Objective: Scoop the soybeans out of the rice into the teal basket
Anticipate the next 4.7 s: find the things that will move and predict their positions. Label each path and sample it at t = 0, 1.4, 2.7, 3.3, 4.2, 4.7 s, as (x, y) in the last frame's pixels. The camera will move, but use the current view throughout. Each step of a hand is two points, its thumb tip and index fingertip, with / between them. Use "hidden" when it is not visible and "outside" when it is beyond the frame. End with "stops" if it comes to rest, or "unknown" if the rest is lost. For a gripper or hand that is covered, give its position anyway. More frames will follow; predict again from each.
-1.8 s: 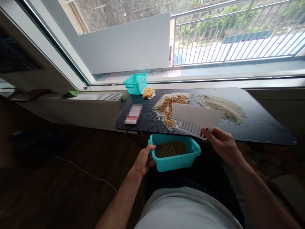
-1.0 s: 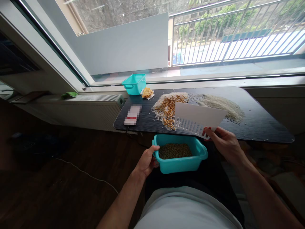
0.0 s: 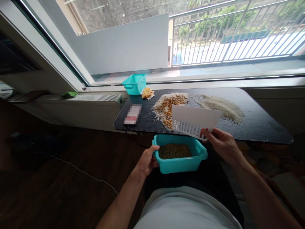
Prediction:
white slotted plastic scraper: (194, 121) (189, 124) (194, 118) (197, 117) (197, 118) (202, 120)
right hand: (201, 130)/(199, 131) (197, 133)/(195, 135) (201, 125)/(201, 129) (203, 125)/(202, 130) (204, 125)/(202, 130) (210, 128)/(208, 132)

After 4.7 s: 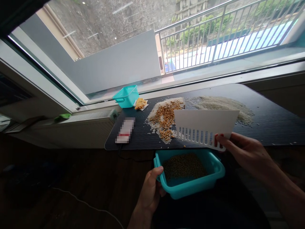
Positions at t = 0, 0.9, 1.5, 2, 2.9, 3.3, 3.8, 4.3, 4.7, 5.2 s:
teal basket with beans: (188, 172) (185, 173) (187, 173) (187, 173) (183, 172) (182, 172) stops
white slotted plastic scraper: (204, 128) (181, 138) (200, 134) (196, 131) (196, 129) (193, 128) (195, 128) (192, 133) (185, 132) (182, 132)
left hand: (162, 166)/(160, 178) (161, 166)/(160, 177) (161, 166)/(160, 178) (161, 166)/(159, 178) (158, 166)/(156, 178) stops
right hand: (216, 137)/(214, 142) (192, 149)/(190, 151) (209, 149)/(206, 147) (206, 142)/(203, 143) (206, 139)/(204, 142) (205, 138)/(204, 143) (207, 140)/(205, 144) (205, 144)/(201, 143) (199, 143)/(196, 144) (194, 143)/(192, 145)

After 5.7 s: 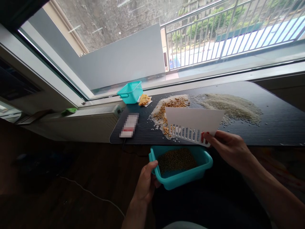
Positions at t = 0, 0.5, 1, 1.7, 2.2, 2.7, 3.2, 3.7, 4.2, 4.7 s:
white slotted plastic scraper: (193, 125) (195, 126) (212, 127) (212, 122) (205, 128) (189, 130) (187, 132) (201, 123) (196, 124) (199, 125)
right hand: (203, 135)/(203, 141) (205, 137)/(204, 143) (220, 141)/(216, 141) (221, 133)/(220, 138) (215, 140)/(213, 142) (200, 142)/(196, 141) (199, 143)/(195, 142) (211, 135)/(210, 140) stops

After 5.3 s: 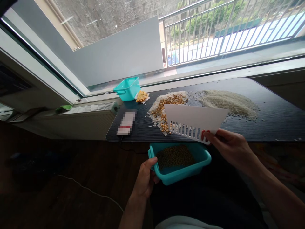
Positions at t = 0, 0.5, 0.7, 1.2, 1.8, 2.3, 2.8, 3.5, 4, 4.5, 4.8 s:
white slotted plastic scraper: (193, 122) (187, 125) (183, 129) (196, 120) (190, 122) (190, 126) (195, 120) (191, 121) (188, 123) (183, 127) (193, 124)
right hand: (204, 134)/(202, 137) (198, 137)/(195, 140) (196, 141)/(193, 142) (204, 132)/(204, 137) (201, 133)/(200, 137) (202, 137)/(198, 137) (204, 132)/(204, 136) (201, 131)/(201, 136) (199, 134)/(199, 138) (194, 138)/(192, 140) (202, 136)/(200, 138)

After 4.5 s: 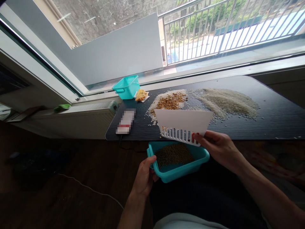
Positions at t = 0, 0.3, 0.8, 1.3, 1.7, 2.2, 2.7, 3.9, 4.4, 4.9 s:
teal basket with beans: (178, 160) (177, 161) (166, 159) (158, 159) (175, 160) (176, 160) (183, 162) stops
white slotted plastic scraper: (183, 125) (193, 122) (165, 119) (193, 117) (190, 123) (199, 122) (211, 116) (207, 115) (202, 116) (199, 117)
left hand: (155, 155)/(152, 167) (155, 155)/(152, 165) (147, 154)/(144, 165) (139, 156)/(137, 168) (152, 155)/(150, 165) (154, 155)/(151, 166) (159, 155)/(156, 166) stops
right hand: (194, 136)/(192, 138) (202, 134)/(200, 137) (176, 129)/(177, 135) (198, 135)/(196, 133) (195, 137)/(195, 138) (202, 135)/(202, 135) (212, 130)/(213, 131) (210, 128)/(210, 129) (206, 128)/(207, 130) (204, 128)/(205, 129)

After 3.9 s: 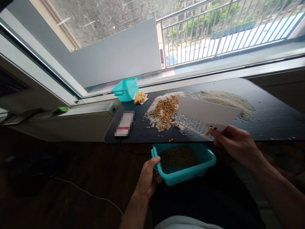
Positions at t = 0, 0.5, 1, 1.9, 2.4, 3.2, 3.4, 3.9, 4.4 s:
teal basket with beans: (183, 163) (183, 163) (182, 163) (181, 162) (181, 163) (181, 162) (181, 162) (180, 161) (177, 160)
white slotted plastic scraper: (205, 117) (201, 118) (198, 118) (200, 119) (201, 118) (198, 118) (197, 119) (199, 122) (192, 126)
right hand: (209, 129)/(209, 131) (205, 129)/(205, 131) (203, 129)/(204, 130) (204, 131)/(204, 130) (204, 129)/(204, 130) (203, 130)/(203, 131) (203, 130)/(202, 131) (206, 134)/(204, 133) (201, 138)/(198, 136)

